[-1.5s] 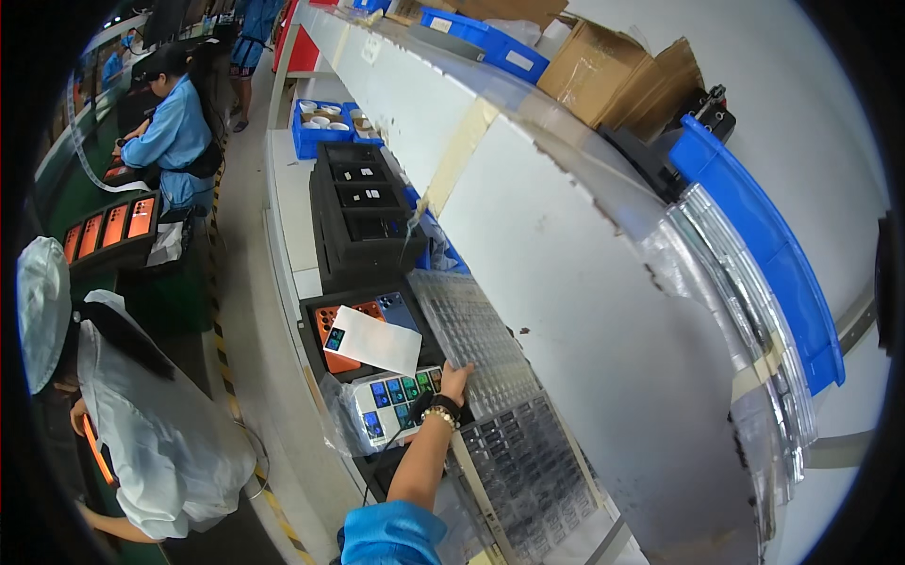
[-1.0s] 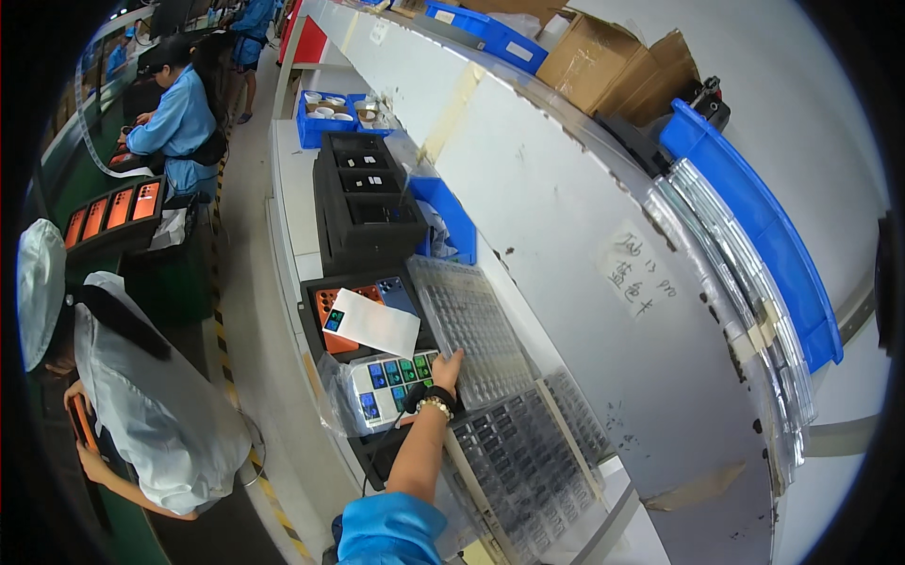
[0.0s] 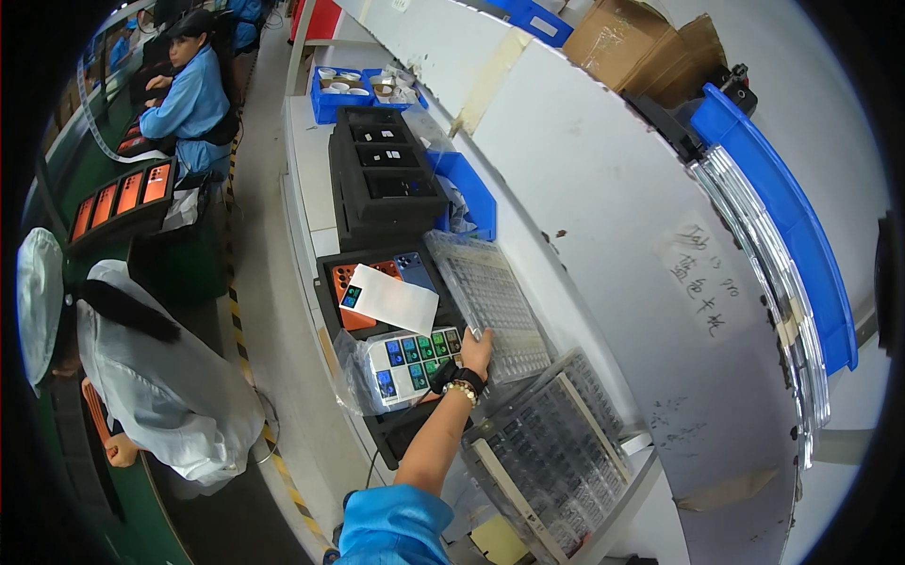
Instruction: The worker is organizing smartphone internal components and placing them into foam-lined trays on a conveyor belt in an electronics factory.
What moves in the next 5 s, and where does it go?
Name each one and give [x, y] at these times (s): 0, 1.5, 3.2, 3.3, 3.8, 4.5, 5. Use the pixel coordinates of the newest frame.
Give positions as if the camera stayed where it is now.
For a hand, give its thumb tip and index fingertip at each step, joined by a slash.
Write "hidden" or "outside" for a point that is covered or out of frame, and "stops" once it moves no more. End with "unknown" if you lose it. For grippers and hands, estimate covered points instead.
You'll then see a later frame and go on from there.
clear plastic compartment tray: [489, 305] [484, 270] hidden hidden hidden hidden hidden
left hand: [488, 330]/[482, 325] [518, 302]/[508, 295] unknown
right hand: [566, 559]/[559, 559] [549, 532]/[539, 539] [360, 564]/[368, 564] outside outside outside outside

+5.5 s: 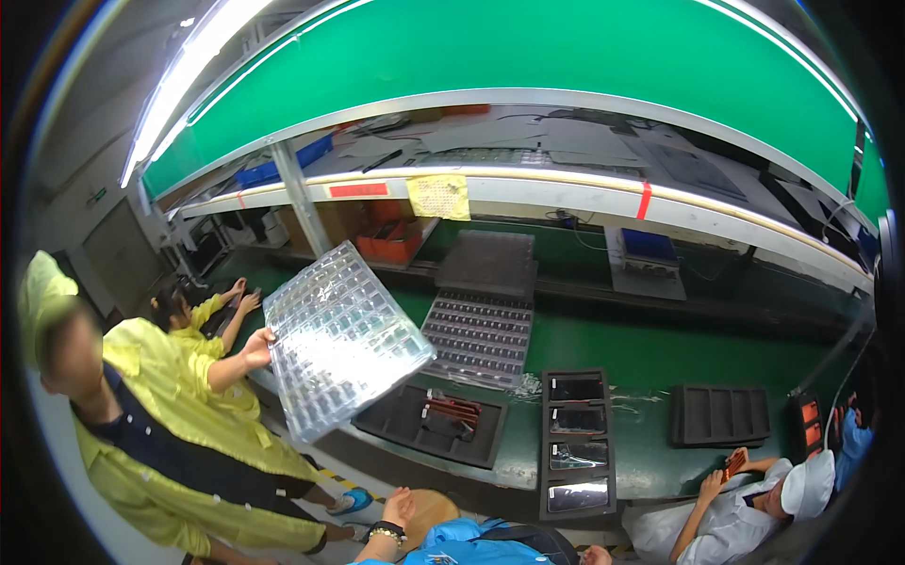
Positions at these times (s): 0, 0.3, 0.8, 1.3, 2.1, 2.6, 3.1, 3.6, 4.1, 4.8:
left hand: [406, 494]/[400, 488] [407, 535]/[406, 532] [406, 550]/[408, 549] [407, 532]/[408, 529] [397, 416]/[401, 399] [403, 412]/[403, 395] [415, 418]/[418, 398] [413, 424]/[418, 405] [412, 419]/[416, 401] [406, 418]/[410, 402]
right hand: [595, 549]/[587, 553] [601, 526]/[599, 525] [573, 511]/[569, 509] [572, 500]/[569, 499] [498, 475]/[506, 456] [503, 475]/[509, 461] [509, 473]/[513, 460] [510, 474]/[513, 460] [509, 471]/[510, 461] [503, 470]/[502, 464]

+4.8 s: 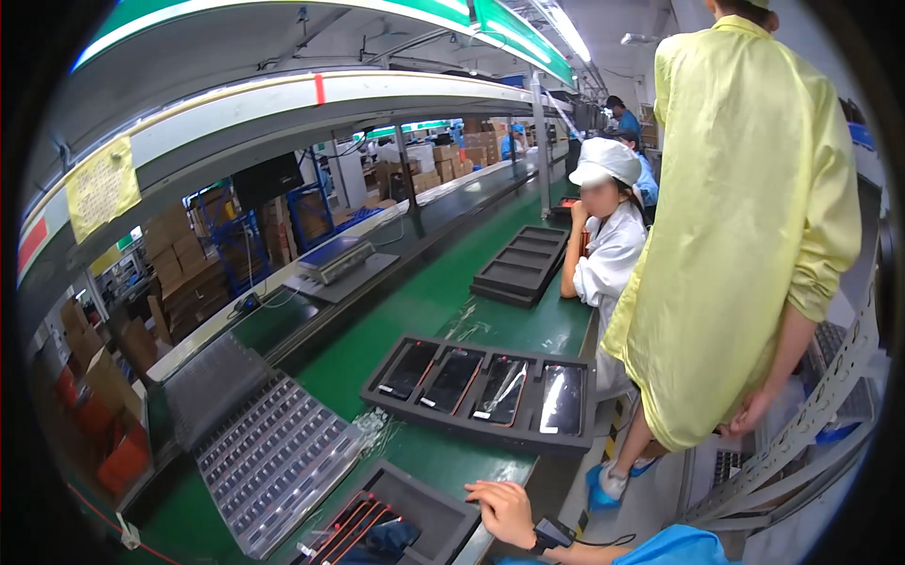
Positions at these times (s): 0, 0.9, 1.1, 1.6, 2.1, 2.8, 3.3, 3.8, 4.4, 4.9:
stack of orange smartphones: [362, 534] [370, 536] [370, 538] [387, 551] stops
left hand: outside [356, 552]/[326, 525] [356, 555]/[332, 533] outside/[368, 558] outside/[366, 558] outside/[353, 545] outside/[354, 560] outside/[354, 559] [319, 536]/[323, 543] [326, 534]/[322, 536]
right hand: [486, 499]/[475, 496] [364, 476]/[364, 481] [366, 484]/[376, 493] [371, 483]/[395, 501] [374, 434]/[385, 465] [374, 433]/[388, 461] [375, 434]/[390, 461] [376, 433]/[390, 460] [376, 431]/[391, 456] [380, 425]/[394, 448]

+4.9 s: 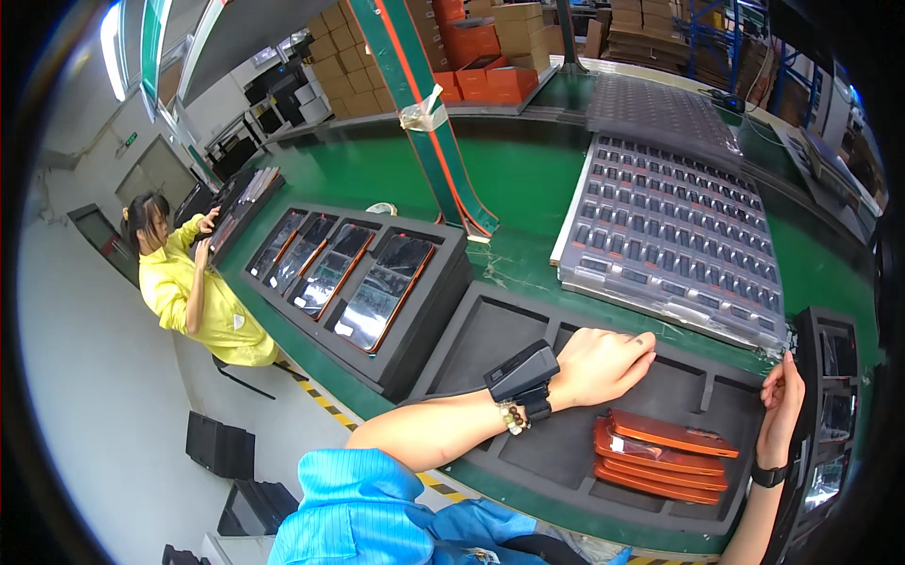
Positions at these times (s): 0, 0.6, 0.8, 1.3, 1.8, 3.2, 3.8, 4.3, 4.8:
stack of orange smartphones: [663, 456] [663, 456] [663, 456] [663, 456] [674, 454] [660, 440] stops
left hand: [649, 357]/[640, 351] [652, 357]/[642, 351] [644, 363]/[648, 354] [646, 364]/[642, 353] [625, 479]/[684, 454] [635, 471]/[692, 426] unknown
right hand: [793, 355]/[771, 383] [795, 354]/[775, 380] [798, 355]/[779, 379] [792, 354]/[772, 383] [775, 356]/[746, 388] [731, 223]/[748, 225] [739, 222]/[754, 222] [736, 223]/[749, 229] [739, 212]/[753, 215]

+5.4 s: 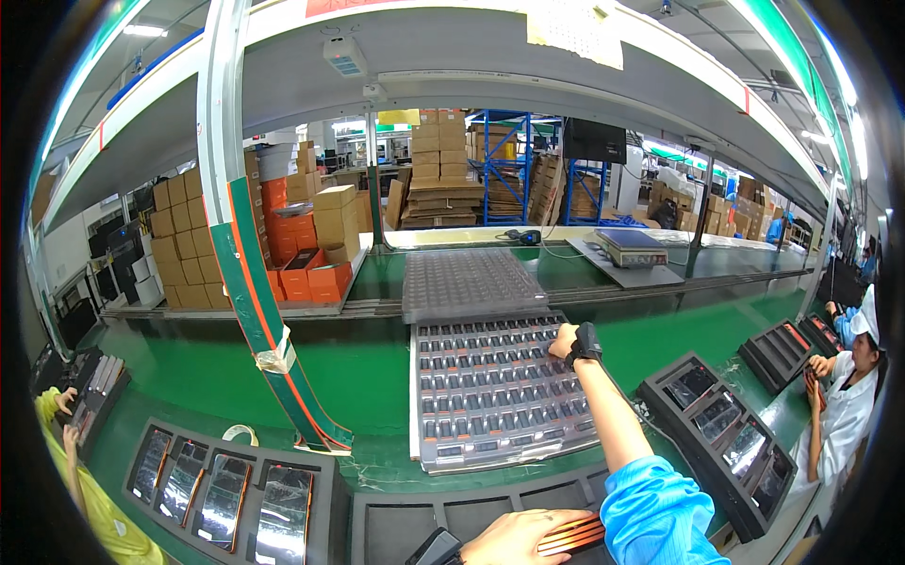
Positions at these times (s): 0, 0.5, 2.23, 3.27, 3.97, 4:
right hand: [554, 349]/[561, 342] [549, 350]/[560, 345] [544, 349]/[558, 345] [554, 340]/[559, 341] [533, 355]/[546, 345] [533, 355]/[546, 345]

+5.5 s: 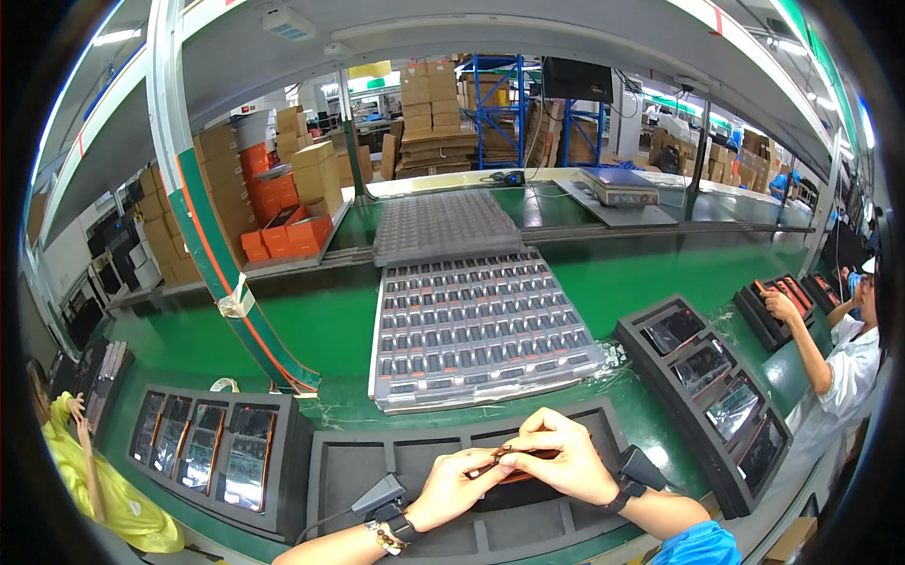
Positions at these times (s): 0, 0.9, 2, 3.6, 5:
stack of orange smartphones: [518, 476] [540, 474] [545, 473] [537, 475] [545, 474]
bunch of small SIM card trays: [502, 452] [500, 470] [492, 479] [499, 474] [507, 484]
left hand: [508, 469]/[509, 452] [504, 479]/[515, 464] [498, 488]/[513, 472] [505, 482]/[517, 467] [514, 487]/[525, 475]
right hand: [508, 460]/[503, 444] [593, 408]/[584, 383] [584, 439]/[597, 436] [574, 460]/[583, 453] [579, 453]/[587, 441]

